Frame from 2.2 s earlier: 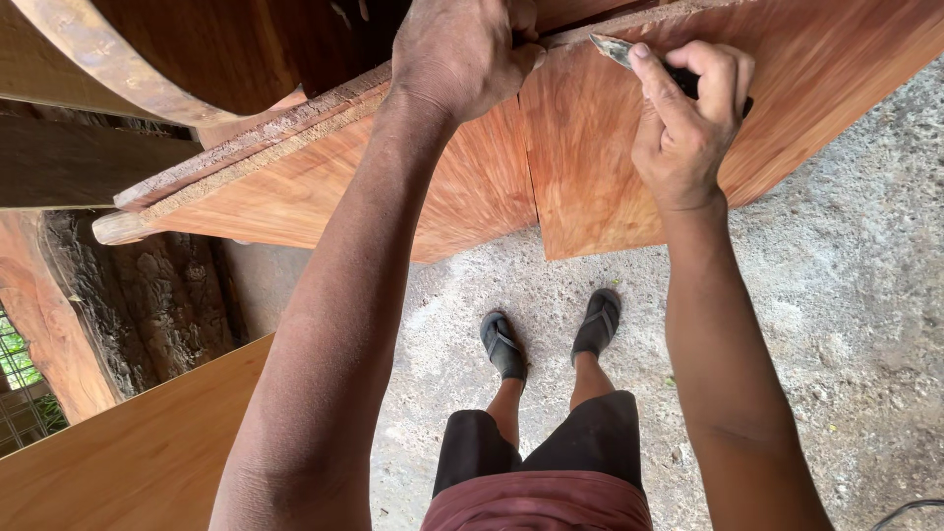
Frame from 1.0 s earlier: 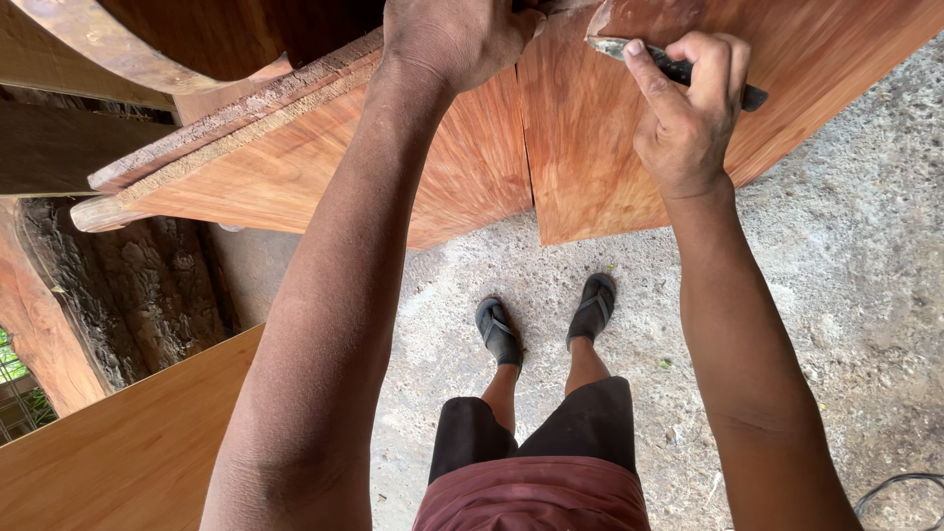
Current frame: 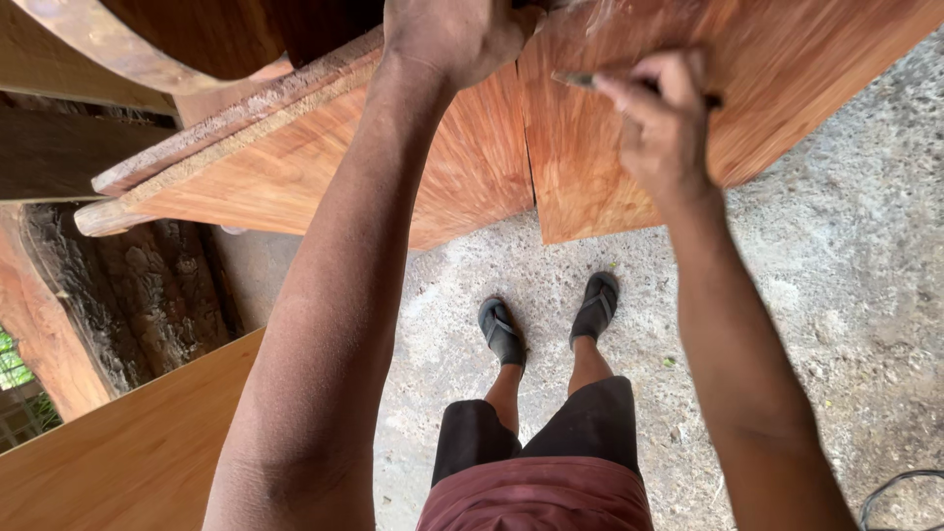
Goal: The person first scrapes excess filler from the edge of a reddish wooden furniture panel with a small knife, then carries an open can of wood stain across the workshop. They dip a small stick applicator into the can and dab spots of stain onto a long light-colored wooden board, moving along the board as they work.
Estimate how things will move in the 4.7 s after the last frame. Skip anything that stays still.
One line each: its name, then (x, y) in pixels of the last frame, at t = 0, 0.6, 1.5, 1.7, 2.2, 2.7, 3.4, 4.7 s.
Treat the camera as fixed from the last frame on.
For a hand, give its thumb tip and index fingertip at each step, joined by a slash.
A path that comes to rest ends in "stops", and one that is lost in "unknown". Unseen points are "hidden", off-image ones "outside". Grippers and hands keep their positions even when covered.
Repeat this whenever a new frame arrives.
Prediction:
small knife with black handle: (634, 89) (638, 67) (697, 99) (720, 90) (837, 95) (819, 62) (812, 73) (903, 68)
right hand: (641, 81)/(616, 68) (628, 81)/(650, 45) (694, 103)/(682, 74) (704, 107)/(686, 72) (834, 93)/(865, 51) (815, 51)/(855, 6) (804, 74)/(835, 29) (877, 64)/(866, 43)

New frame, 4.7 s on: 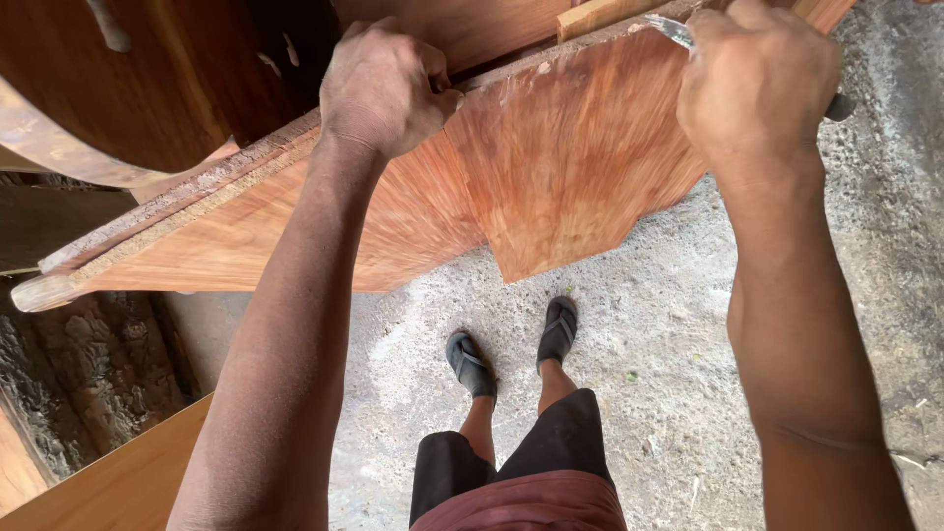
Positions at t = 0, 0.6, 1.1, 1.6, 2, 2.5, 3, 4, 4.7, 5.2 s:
small knife with black handle: (737, 59) (696, 75) (683, 67) (708, 45) (717, 41) (731, 43) (683, 114) (711, 60) (666, 51) (672, 61)
left hand: (450, 98)/(430, 97) (443, 91)/(427, 90) (434, 97)/(418, 91) (429, 102)/(414, 99) (425, 100)/(410, 94) (423, 99)/(404, 96) (429, 97)/(411, 86) (431, 97)/(403, 102) (419, 99)/(395, 106) (427, 89)/(402, 88)
right hand: (719, 57)/(706, 40) (685, 60)/(674, 48) (685, 48)/(703, 7) (699, 16)/outside (694, 24)/outside (712, 28)/(704, 5) (679, 101)/(670, 77) (691, 46)/(711, 0) outside/(692, 38) (655, 38)/outside

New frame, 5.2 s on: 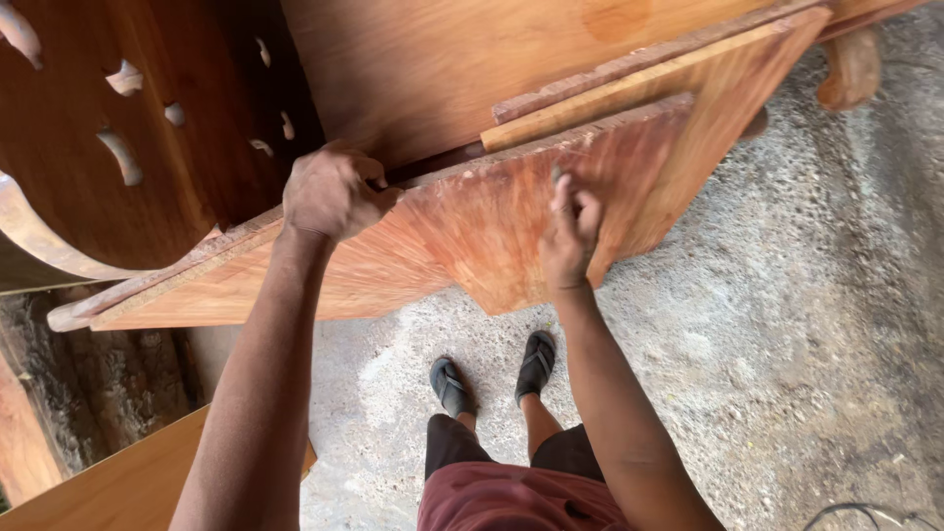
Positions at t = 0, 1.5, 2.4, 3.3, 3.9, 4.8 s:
small knife with black handle: (562, 192) outside outside outside (506, 329) (641, 200)
left hand: (398, 191)/(379, 191) outside outside outside outside outside
right hand: (553, 173)/(559, 147) outside outside outside (506, 332)/(466, 252) (634, 177)/(649, 187)

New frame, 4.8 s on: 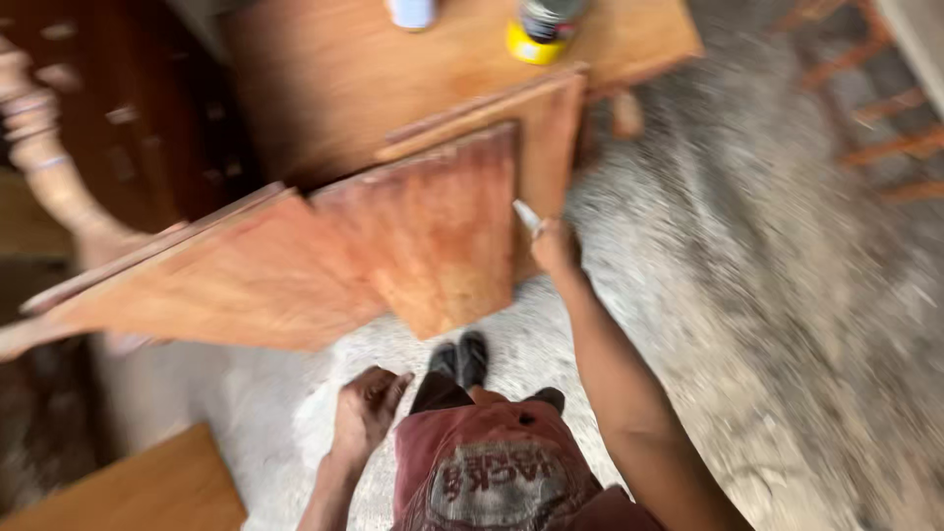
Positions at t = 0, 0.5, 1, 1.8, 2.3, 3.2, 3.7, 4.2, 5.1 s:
small knife with black handle: (537, 226) (744, 475) (805, 265) (802, 82) (772, 43) (804, 9) outside outside outside
small yellow-labelled wood stain can: (411, 10) (411, 10) (411, 10) (411, 10) (411, 10) outside (942, 9) outside outside
left hand: (407, 377)/(397, 385) (538, 304)/(522, 307) (679, 150)/(666, 111) outside outside outside outside outside outside
right hand: (533, 217)/(539, 221) (736, 443)/(724, 456) (798, 271)/(793, 281) (803, 94)/(800, 102) (774, 51)/(771, 55) (812, 10)/(797, 23) outside outside outside

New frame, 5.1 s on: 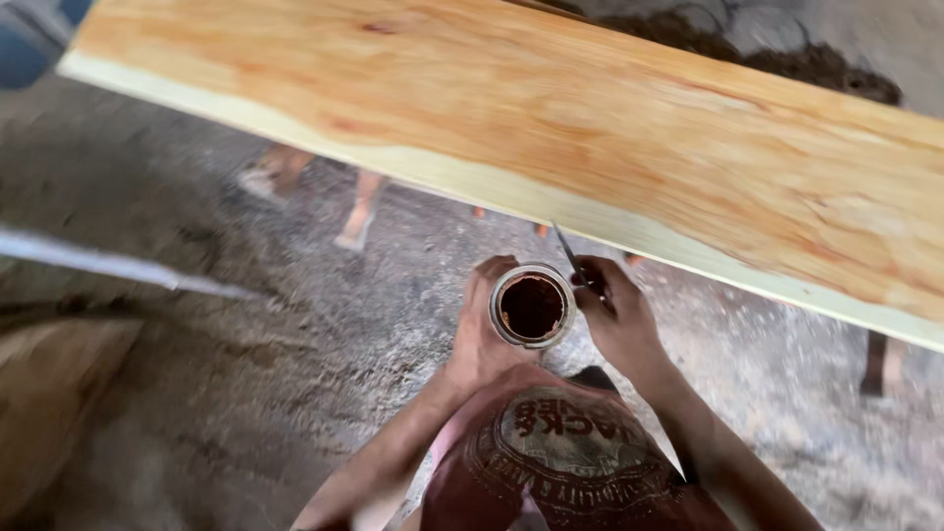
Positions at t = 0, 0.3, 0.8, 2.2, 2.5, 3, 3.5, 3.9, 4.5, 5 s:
small knife with black handle: (577, 265) (706, 305) (702, 253) hidden (703, 211) (775, 330) (765, 311) (750, 271) (681, 218) (481, 196)
small yellow-labelled wood stain can: (528, 302) (582, 265) (636, 250) (623, 223) (627, 221) (679, 228) (654, 200) (688, 212) (641, 222) (386, 200)
left hand: (547, 339)/(512, 263) (588, 284)/(574, 218) (632, 261)/(645, 200) (623, 238)/(633, 171) (624, 231)/(638, 167) (680, 243)/(714, 196) (655, 224)/(663, 157) (680, 234)/(707, 185) (652, 230)/(646, 183) (419, 261)/(385, 221)
right hand: (589, 290)/(579, 272) (721, 313)/(710, 301) (713, 264)/(706, 249) (615, 229)/(650, 227) (678, 237)/(700, 203) (765, 336)/(777, 321) (767, 327)/(773, 320) (738, 282)/(751, 278) (650, 243)/(647, 238) (414, 232)/(418, 234)

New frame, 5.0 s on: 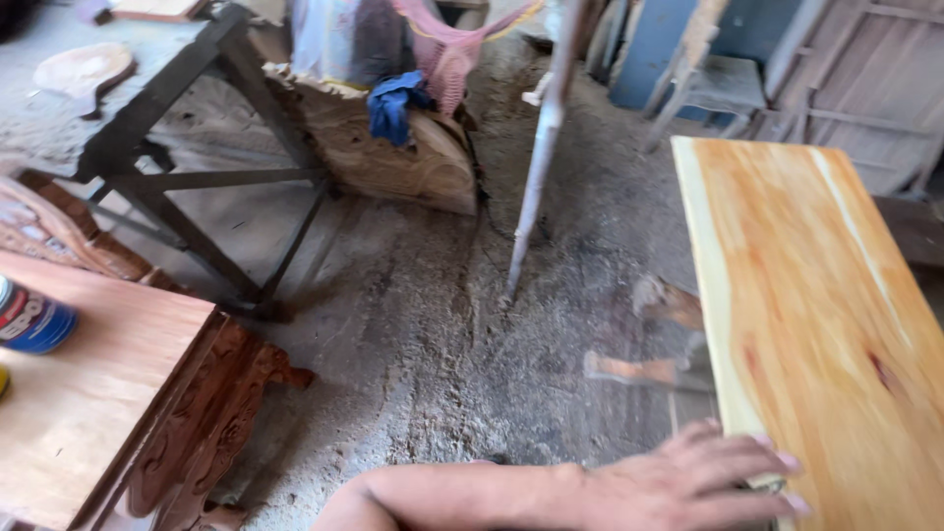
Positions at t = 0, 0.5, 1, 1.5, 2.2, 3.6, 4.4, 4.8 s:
small knife with black handle: outside (679, 281) (719, 205) (805, 267) (828, 309) (703, 103) outside outside
small yellow-labelled wood stain can: (760, 479) (532, 306) (601, 234) (704, 133) (806, 85) (645, 11) outside outside
round metal can lid: hidden (542, 303) (611, 231) (711, 131) (814, 80) (648, 9) outside outside
left hand: outside/(752, 498) (527, 345)/(523, 275) (588, 262)/(594, 204) (697, 160)/(700, 112) (805, 107)/(804, 66) (648, 21)/(641, 5) outside outside
right hand: (677, 478)/(670, 480) (665, 276)/(651, 288) (700, 205)/(688, 213) (792, 265)/(802, 272) (812, 311)/(827, 313) (681, 105)/(683, 108) outside outside

